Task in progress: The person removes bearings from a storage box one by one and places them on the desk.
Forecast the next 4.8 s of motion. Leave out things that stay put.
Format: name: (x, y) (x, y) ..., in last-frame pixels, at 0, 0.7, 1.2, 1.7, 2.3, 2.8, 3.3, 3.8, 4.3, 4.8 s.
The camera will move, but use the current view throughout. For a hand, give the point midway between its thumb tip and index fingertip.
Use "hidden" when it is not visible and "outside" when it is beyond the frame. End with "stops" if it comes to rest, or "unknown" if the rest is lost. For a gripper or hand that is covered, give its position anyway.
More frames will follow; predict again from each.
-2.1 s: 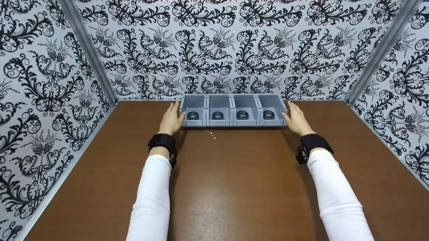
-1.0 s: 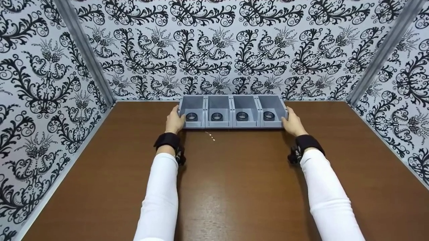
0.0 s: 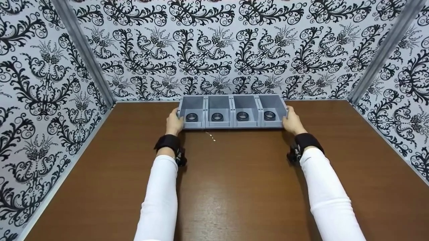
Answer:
gray four-compartment storage box: (233, 112) (233, 114) (234, 116) (233, 119) (233, 123) (233, 125) (233, 128) (233, 130) (234, 132) (233, 134)
black and silver ring bearing: (269, 116) (270, 118) (271, 120) (272, 124) (273, 127) (273, 130) (274, 132) (275, 134) (275, 137) (275, 139)
left hand: (182, 114) (182, 117) (182, 118) (180, 122) (178, 127) (178, 129) (178, 131) (177, 134) (176, 136) (176, 139)
right hand: (287, 113) (288, 116) (290, 118) (289, 123) (291, 126) (291, 129) (292, 130) (293, 133) (293, 135) (294, 137)

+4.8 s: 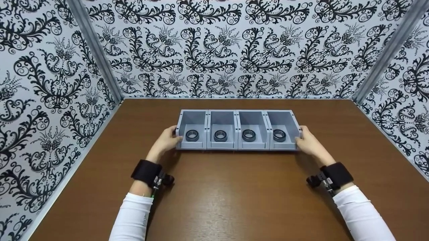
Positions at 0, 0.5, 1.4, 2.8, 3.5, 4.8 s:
right hand: (298, 134) (299, 136) (300, 138) (300, 135) (289, 134) (278, 138)

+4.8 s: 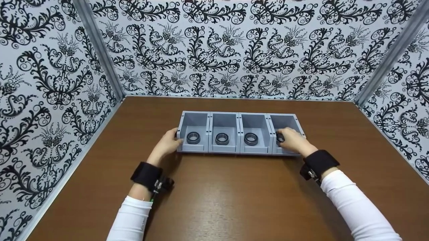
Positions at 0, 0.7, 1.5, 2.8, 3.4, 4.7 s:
black and silver ring bearing: (281, 139) (280, 139) (281, 139) (281, 137) (282, 135) (282, 128)
right hand: (280, 139) (278, 139) (279, 137) (280, 137) (280, 134) (281, 130)

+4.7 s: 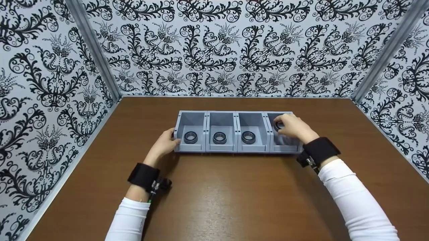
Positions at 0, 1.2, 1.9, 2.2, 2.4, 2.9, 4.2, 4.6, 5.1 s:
black and silver ring bearing: (280, 126) (282, 124) (284, 126) (285, 128) (286, 129) (287, 134) (292, 148) (293, 153) (294, 160)
right hand: (278, 128) (279, 127) (281, 129) (281, 131) (282, 133) (285, 136) (289, 151) (290, 156) (291, 163)

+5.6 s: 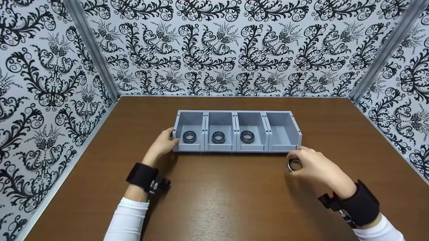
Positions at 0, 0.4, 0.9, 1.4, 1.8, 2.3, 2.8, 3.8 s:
black and silver ring bearing: (295, 165) (295, 170) (295, 176) (295, 181) (293, 185) stops
right hand: (290, 169) (291, 174) (291, 181) (292, 187) (290, 190) stops

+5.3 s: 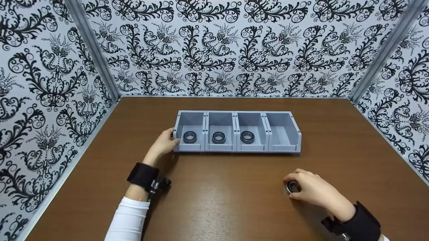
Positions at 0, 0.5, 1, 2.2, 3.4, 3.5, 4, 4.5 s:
right hand: (288, 192) (286, 185) (284, 176) (274, 160) (265, 146) (264, 145) (260, 139) (254, 135)

